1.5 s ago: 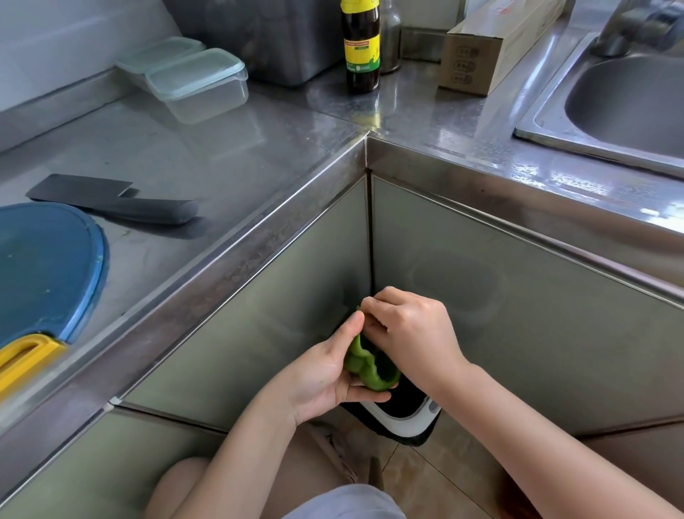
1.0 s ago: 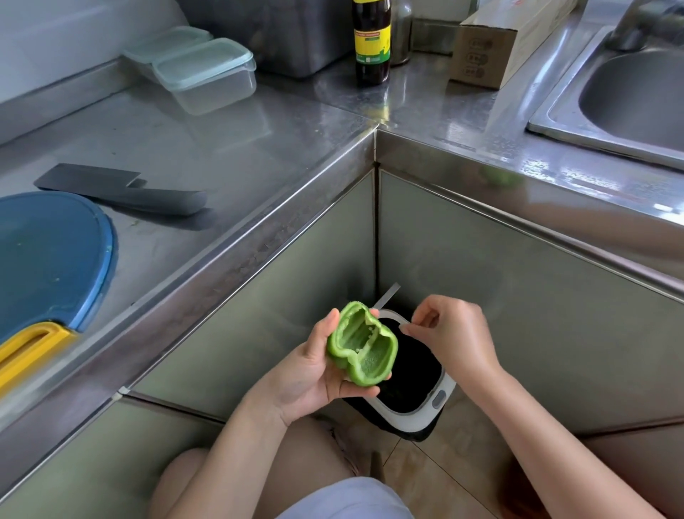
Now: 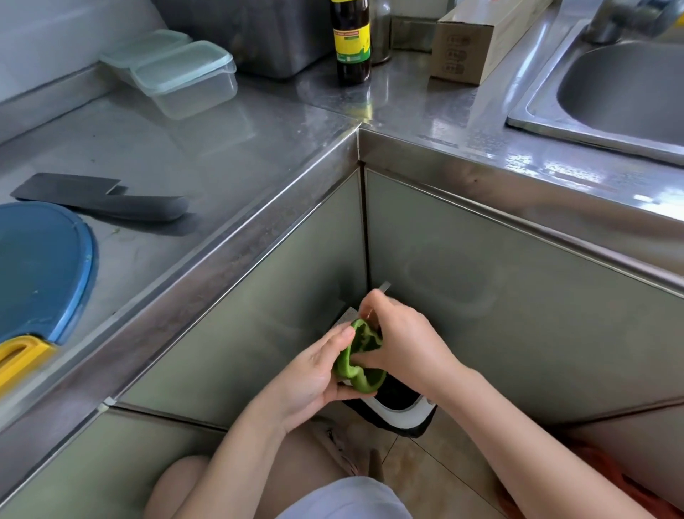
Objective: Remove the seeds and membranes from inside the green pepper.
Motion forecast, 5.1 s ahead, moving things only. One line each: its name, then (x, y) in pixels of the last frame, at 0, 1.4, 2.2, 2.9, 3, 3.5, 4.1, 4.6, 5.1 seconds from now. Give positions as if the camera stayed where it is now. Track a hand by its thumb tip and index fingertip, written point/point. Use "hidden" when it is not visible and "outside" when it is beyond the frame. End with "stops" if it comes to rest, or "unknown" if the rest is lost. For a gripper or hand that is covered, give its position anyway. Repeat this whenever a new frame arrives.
green bell pepper half: (360, 356) (359, 356) (353, 328) (350, 336) (348, 339) (357, 343) (369, 347) (354, 305) (292, 298)
left hand: (354, 332)/(375, 323) (366, 324)/(374, 344) (341, 300)/(370, 318) (340, 320)/(376, 300) (339, 326)/(373, 301) unknown
right hand: (349, 355)/(365, 318) (367, 337)/(357, 319) (406, 328)/(395, 326) (388, 291)/(400, 311) (392, 301)/(391, 304) (401, 270)/(388, 274) (355, 327)/(351, 296) (346, 282)/(361, 269) (311, 269)/(341, 265)

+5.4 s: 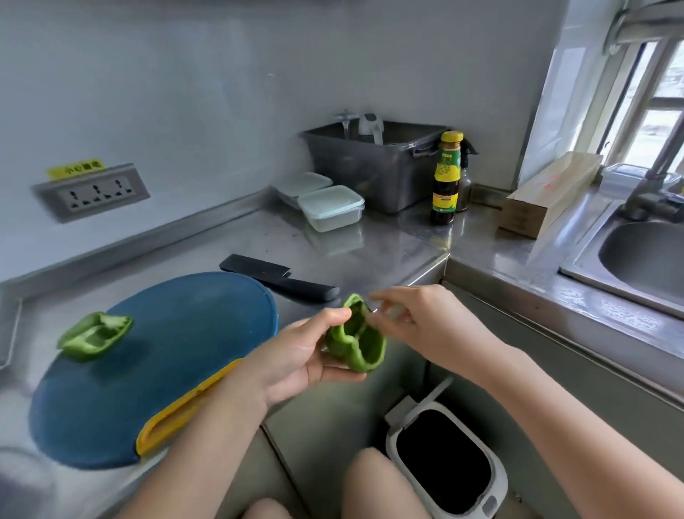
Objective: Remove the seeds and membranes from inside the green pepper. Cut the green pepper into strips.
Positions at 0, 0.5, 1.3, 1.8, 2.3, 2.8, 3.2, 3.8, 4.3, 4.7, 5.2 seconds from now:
green bell pepper half: (356, 335) (192, 317) (193, 314) (188, 317) (189, 319) (193, 319) (192, 320) (189, 318) (193, 318) (191, 318) (174, 325)
black kitchen knife: (278, 279) (278, 276) (264, 264) (221, 326) (216, 329) (212, 332) (213, 334) (210, 321) (211, 320) (212, 316) (196, 314)
left hand: (353, 315)/(369, 325) (177, 300)/(165, 293) (218, 326)/(181, 287) (218, 328)/(173, 304) (217, 333)/(174, 308) (216, 336)/(174, 310) (215, 333)/(175, 305) (217, 329)/(178, 307) (219, 329)/(181, 310) (221, 326)/(181, 308) (207, 341)/(167, 312)
right hand: (367, 313)/(362, 299) (300, 284)/(289, 262) (282, 273)/(273, 271) (201, 326)/(236, 330) (198, 334)/(230, 354) (191, 343)/(230, 358) (193, 345)/(227, 354) (201, 319)/(231, 344) (201, 316)/(230, 345) (207, 307)/(215, 317) (209, 314)/(205, 296)

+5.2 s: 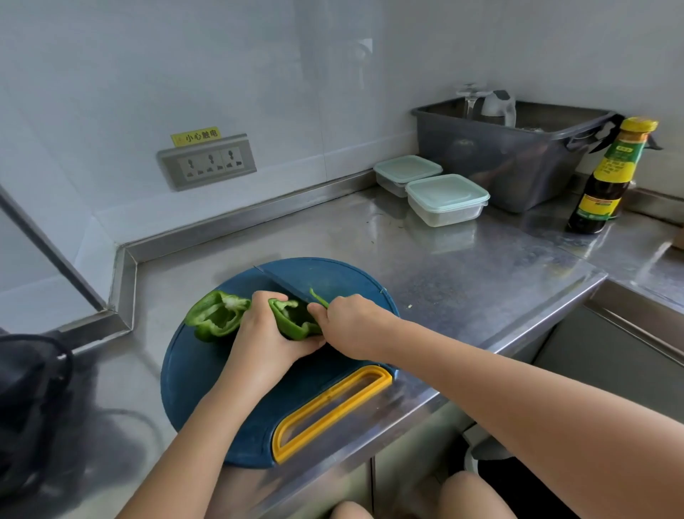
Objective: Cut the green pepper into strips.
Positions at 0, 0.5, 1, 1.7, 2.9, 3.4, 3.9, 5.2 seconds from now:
black kitchen knife: (303, 305) (324, 323) (319, 340) (316, 321) (314, 308) (316, 309) (319, 336) (329, 335)
thin green pepper strips: (318, 297) (318, 297) (318, 297) (318, 297) (328, 294) (336, 305) stops
right hand: (330, 313)/(321, 289) (330, 329)/(365, 373) (317, 359)/(349, 379) (321, 325)/(354, 363) (310, 296)/(332, 324) (331, 319)/(372, 360) (325, 348)/(361, 380) (329, 339)/(363, 378)

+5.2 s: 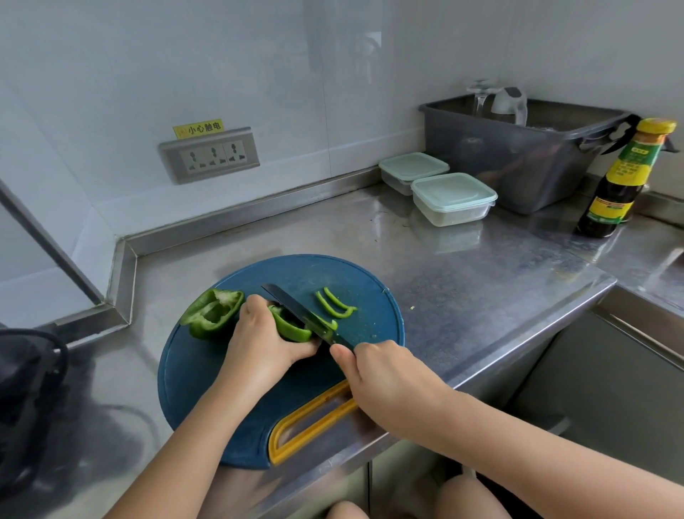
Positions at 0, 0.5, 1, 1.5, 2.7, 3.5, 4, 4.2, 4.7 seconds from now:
black kitchen knife: (326, 335) (316, 328) (320, 315) (314, 315) (328, 322) (314, 333) (310, 330) (321, 339) (318, 330)
left hand: (321, 339)/(274, 310) (321, 340)/(273, 303) (319, 339)/(284, 309) (323, 339)/(290, 317) (318, 346)/(280, 301) (323, 350)/(276, 301) (323, 350)/(277, 307) (331, 353)/(283, 313) (323, 348)/(277, 318)
right hand: (327, 339)/(360, 380) (325, 334)/(363, 371) (333, 318)/(374, 354) (328, 305)/(341, 329) (334, 317)/(365, 364) (319, 342)/(358, 384) (314, 333)/(346, 378) (329, 341)/(365, 384) (322, 327)/(360, 368)

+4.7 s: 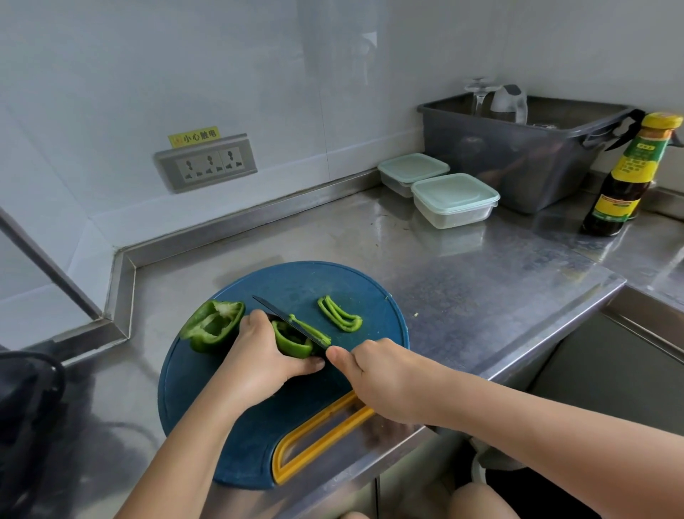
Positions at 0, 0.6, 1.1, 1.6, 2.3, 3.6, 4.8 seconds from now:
black kitchen knife: (321, 344) (302, 328) (325, 326) (310, 340) (309, 340) (321, 333) (342, 318)
left hand: (327, 360)/(279, 329) (332, 370)/(288, 345) (317, 364)/(283, 313) (316, 360)/(274, 313) (317, 361)/(270, 314) (326, 372)/(284, 338) (320, 366)/(292, 309)
right hand: (325, 340)/(365, 382) (332, 349)/(314, 312) (331, 310)/(358, 352) (317, 343)/(358, 390) (317, 339)/(362, 384) (313, 319)/(340, 359) (336, 300)/(357, 341)

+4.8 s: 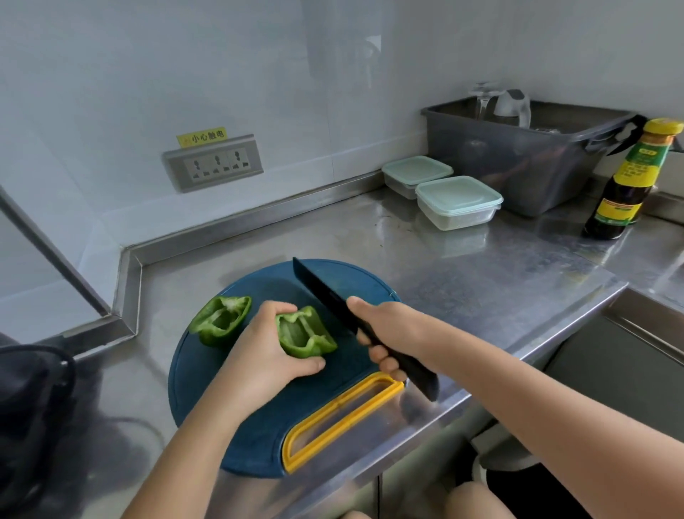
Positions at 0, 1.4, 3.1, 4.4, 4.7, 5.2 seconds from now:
black kitchen knife: (349, 317) (315, 329) (305, 322) (315, 337) (314, 339) (321, 343)
left hand: (327, 364)/(300, 307) (326, 343)/(283, 317) (318, 359)/(281, 315) (319, 341)/(287, 312) (319, 340)/(288, 327) (322, 341)/(289, 313)
right hand: (344, 299)/(364, 339) (317, 331)/(350, 377) (309, 314)/(327, 355) (319, 343)/(357, 393) (317, 349)/(352, 397) (322, 349)/(358, 394)

